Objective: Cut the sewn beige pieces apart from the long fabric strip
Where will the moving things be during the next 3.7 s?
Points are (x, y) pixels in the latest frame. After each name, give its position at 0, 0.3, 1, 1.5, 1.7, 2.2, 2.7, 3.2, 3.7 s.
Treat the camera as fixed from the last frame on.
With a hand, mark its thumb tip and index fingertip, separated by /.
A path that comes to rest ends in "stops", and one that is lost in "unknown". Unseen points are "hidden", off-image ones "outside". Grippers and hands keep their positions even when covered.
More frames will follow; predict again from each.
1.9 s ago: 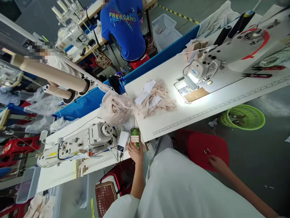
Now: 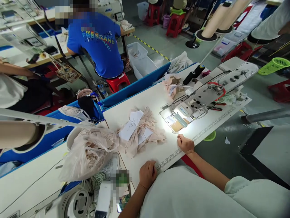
small beige bundle with paper label: (148, 134) (148, 134) (148, 133) (144, 135) (146, 134) (146, 135) (159, 148) (131, 118) (128, 123)
left hand: (152, 167)/(156, 163) (152, 160)/(156, 156) (136, 131)/(137, 126) (151, 153)/(152, 145) (139, 142)/(140, 136) (142, 135)/(140, 130) (159, 142)/(155, 140) (131, 113)/(128, 110) (129, 114)/(125, 114)

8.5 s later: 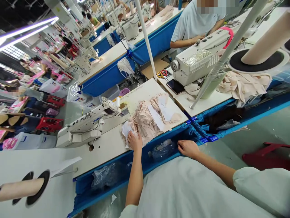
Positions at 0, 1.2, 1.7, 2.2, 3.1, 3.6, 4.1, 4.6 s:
beige bundle with long paper label: (154, 115) hidden (151, 112) (152, 115) (143, 140) (101, 147) (110, 145) (110, 146)
right hand: (178, 145)/(180, 148) (166, 113)/(165, 107) (156, 120)/(155, 112) (159, 118)/(157, 113) (155, 153)/(147, 137) (168, 139)/(165, 136) (166, 144)/(163, 142) (167, 144)/(163, 142)

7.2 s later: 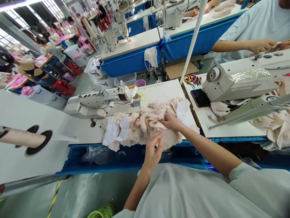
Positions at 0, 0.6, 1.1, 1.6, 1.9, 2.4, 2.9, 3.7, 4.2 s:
thick beige bundle with printed label: (153, 121) (144, 128) (150, 137) (143, 151) (135, 163) (140, 159) (141, 160) stops
left hand: (162, 140)/(164, 134) (150, 136)/(154, 133) (143, 138)/(146, 134) (132, 148)/(132, 143) (122, 160)/(122, 156) (127, 153)/(127, 149) (129, 152)/(128, 150) (129, 152)/(128, 148) (129, 154)/(130, 151)
right hand: (157, 121)/(157, 118) (156, 134)/(151, 128) (160, 143)/(156, 139) (158, 139)/(153, 135) (159, 118)/(155, 115) (160, 113)/(157, 110) (163, 113)/(162, 107) (157, 110)/(165, 102) unknown

